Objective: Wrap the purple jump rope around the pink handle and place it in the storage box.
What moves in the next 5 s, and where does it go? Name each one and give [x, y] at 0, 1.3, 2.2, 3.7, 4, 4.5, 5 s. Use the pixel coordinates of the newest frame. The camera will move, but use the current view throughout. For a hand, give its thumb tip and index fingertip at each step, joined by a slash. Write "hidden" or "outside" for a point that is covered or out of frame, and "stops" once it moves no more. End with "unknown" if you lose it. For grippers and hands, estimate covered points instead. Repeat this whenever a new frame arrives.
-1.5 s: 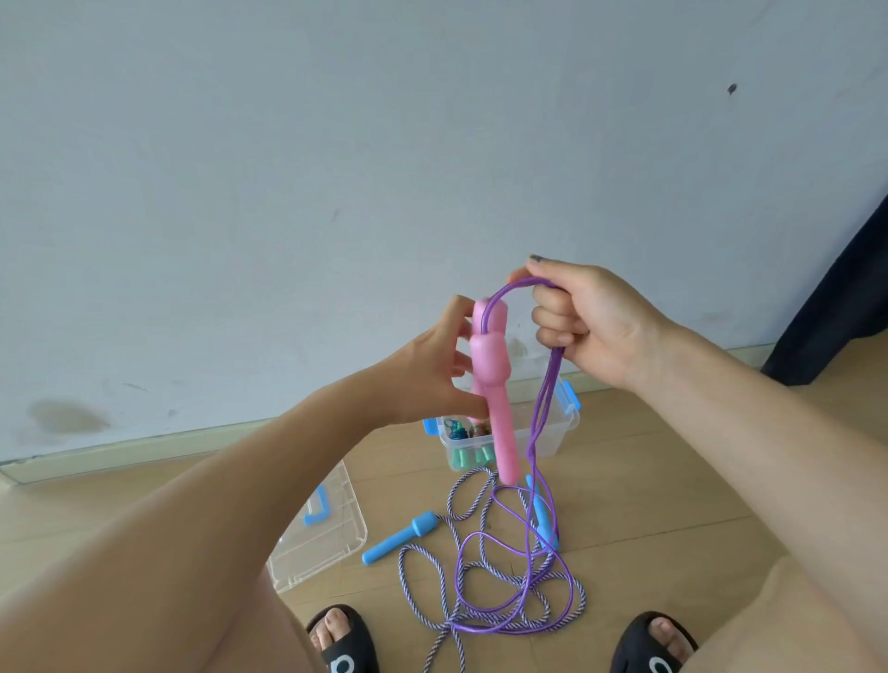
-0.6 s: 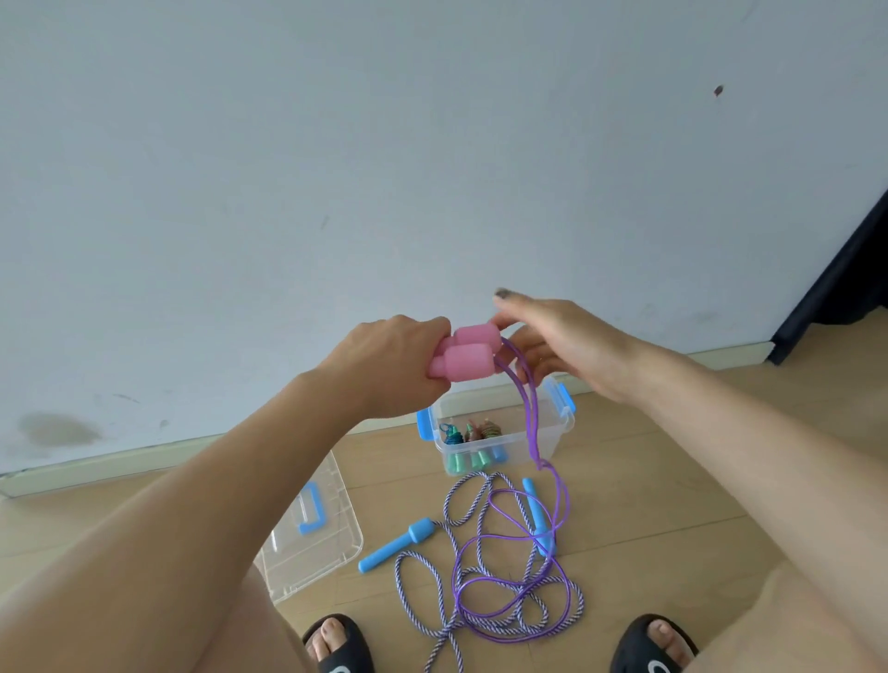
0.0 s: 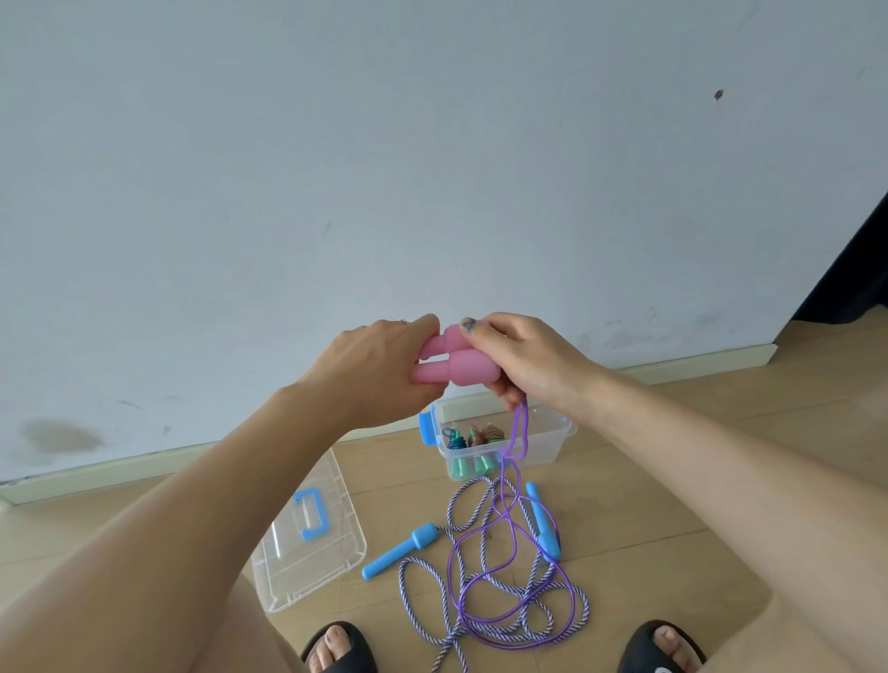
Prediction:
purple jump rope with pink handles: [462, 361] [433, 370] [430, 394] [426, 349] [437, 386] [520, 447] [533, 457]
left hand: [444, 368]/[419, 355] [395, 375]/[389, 379] [403, 413]/[402, 411] [393, 354]/[382, 355] [403, 387]/[403, 380] [470, 433]/[468, 424] [491, 444]/[485, 434]
right hand: [463, 319]/[468, 354] [462, 427]/[453, 434] [427, 427]/[426, 437] [438, 404]/[452, 448] [432, 373]/[490, 400] [441, 284]/[505, 297] [420, 286]/[485, 305]

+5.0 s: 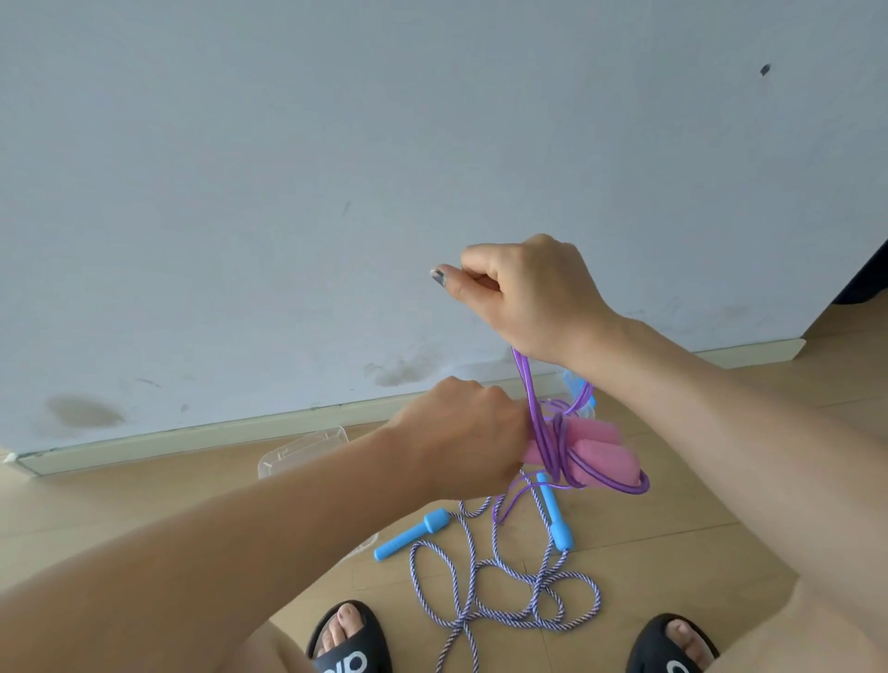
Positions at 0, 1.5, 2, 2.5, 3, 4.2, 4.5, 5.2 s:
purple jump rope with pink handles: [558, 447] [477, 410] [516, 399] [435, 337] [476, 357] [467, 330] [455, 335] [461, 337]
left hand: [513, 432]/[506, 422] [436, 397]/[434, 398] [493, 399]/[481, 378] [415, 343]/[406, 328] [393, 363]/[418, 348] [456, 350]/[435, 376] [443, 346]/[410, 372] [445, 351]/[411, 370]
right hand: [443, 266]/[512, 288] [451, 358]/[506, 375] [463, 326]/[519, 345] [458, 387]/[474, 443] [490, 305]/[469, 373] [472, 352]/[474, 410] [481, 393]/[493, 435] [462, 365]/[489, 407]

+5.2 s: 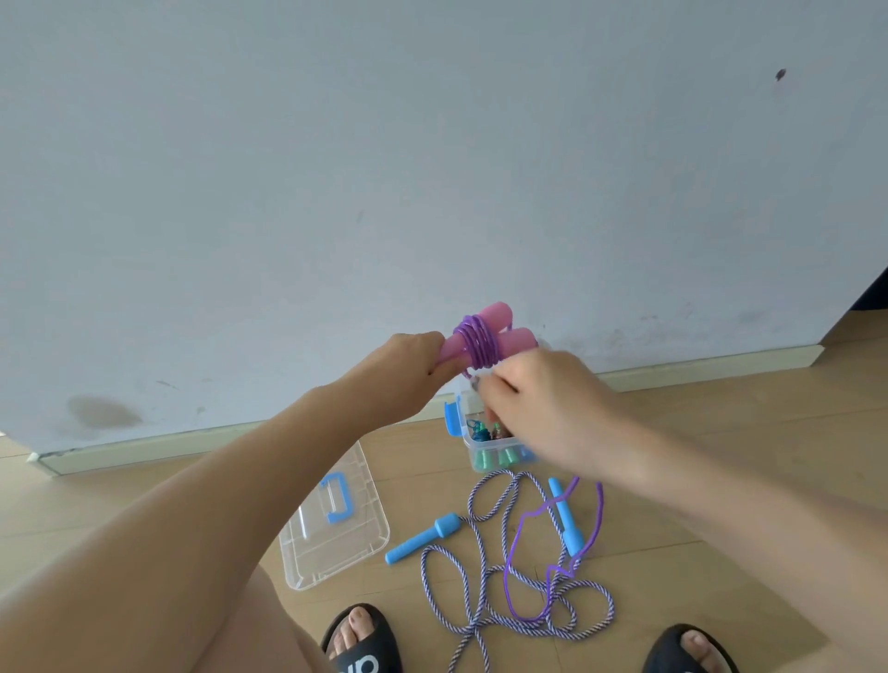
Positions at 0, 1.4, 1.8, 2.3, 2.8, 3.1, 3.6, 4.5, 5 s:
purple jump rope with pink handles: [477, 341] [455, 288] [459, 345] [553, 413] [573, 429] [538, 347] [482, 318] [562, 411] [563, 374]
left hand: [461, 354]/[427, 373] [442, 323]/[435, 340] [439, 360]/[416, 367] [519, 429]/[500, 419] [549, 442]/[547, 442] [521, 379]/[504, 387] [475, 336]/[458, 331] [539, 427]/[519, 406] [549, 398]/[557, 356]
right hand: [479, 369]/[506, 411] [522, 363]/[548, 421] [488, 352]/[540, 391] [504, 272]/[571, 292] [508, 296]/[566, 305] [544, 354]/[553, 346] [530, 370]/[545, 408] [480, 329]/[553, 331] [539, 369]/[552, 397]

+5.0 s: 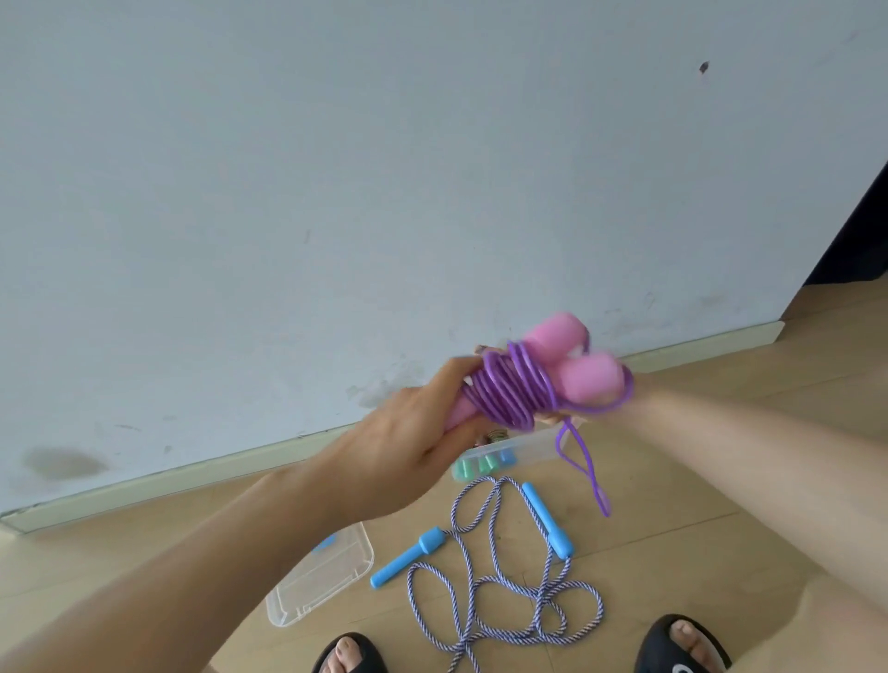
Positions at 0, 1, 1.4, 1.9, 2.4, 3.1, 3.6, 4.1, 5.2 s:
purple jump rope with pink handles: [513, 384] [508, 447] [453, 350] [474, 340] [436, 354] [395, 342] [421, 353] [437, 362] [440, 365]
left hand: [490, 414]/[497, 370] [483, 472]/[492, 419] [436, 378]/[436, 357] [457, 370]/[444, 344] [473, 375]/[450, 345] [429, 355]/[408, 328] [444, 382]/[427, 342] [456, 403]/[458, 335] [458, 343]/[441, 349]
right hand: [495, 379]/[511, 406] [454, 361]/[523, 361] [503, 361]/[501, 375] [498, 298]/[501, 338] [452, 314]/[461, 352] [477, 353]/[454, 364] [466, 337]/[469, 356] [446, 341]/[473, 347] [485, 319]/[493, 330]

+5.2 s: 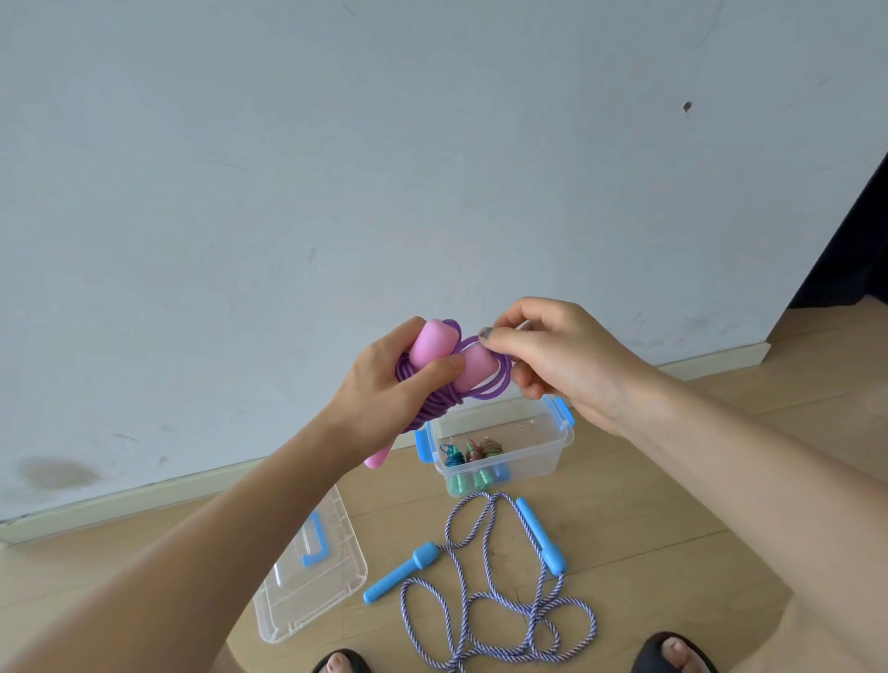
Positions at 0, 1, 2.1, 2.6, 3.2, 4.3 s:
purple jump rope with pink handles: [441, 377] [433, 367] [451, 390] [444, 416] [447, 411] [443, 403]
left hand: [458, 357]/[442, 362] [457, 349]/[433, 365] [473, 374]/[458, 374] [472, 373]/[470, 391] [470, 364]/[472, 386] [472, 353]/[463, 362]
right hand: [484, 334]/[491, 345] [469, 336]/[456, 325] [475, 353]/[470, 331] [478, 369]/[472, 351] [489, 366]/[473, 366] [495, 343]/[473, 363]

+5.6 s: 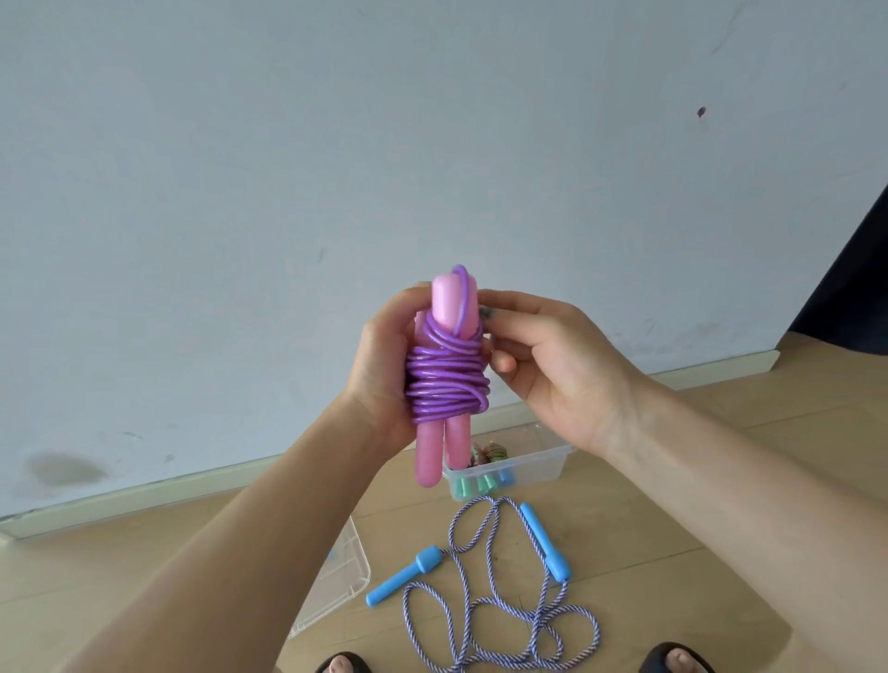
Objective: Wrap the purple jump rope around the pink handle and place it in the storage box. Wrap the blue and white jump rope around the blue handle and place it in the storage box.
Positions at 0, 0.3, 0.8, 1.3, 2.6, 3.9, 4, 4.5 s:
purple jump rope with pink handles: [447, 375] [462, 386] [498, 404] [526, 427] [531, 457] stops
blue and white jump rope with blue handles: [479, 599] [479, 599] [479, 599] [479, 599] [492, 608] [459, 520] [458, 516] [491, 503]
left hand: [454, 296]/[477, 332] [463, 321]/[487, 347] [477, 346]/[496, 378] [513, 459]/[492, 445] [417, 574]/[417, 561] [443, 502]/[425, 473] [441, 503]/[428, 476] [435, 464]/[414, 472]
right hand: [474, 322]/[450, 309] [499, 328]/[482, 325] [481, 389]/[485, 391] [515, 410]/[521, 404] [546, 554]/[557, 544] [453, 487]/[448, 400] [450, 492]/[451, 390] [435, 404]/[452, 429]

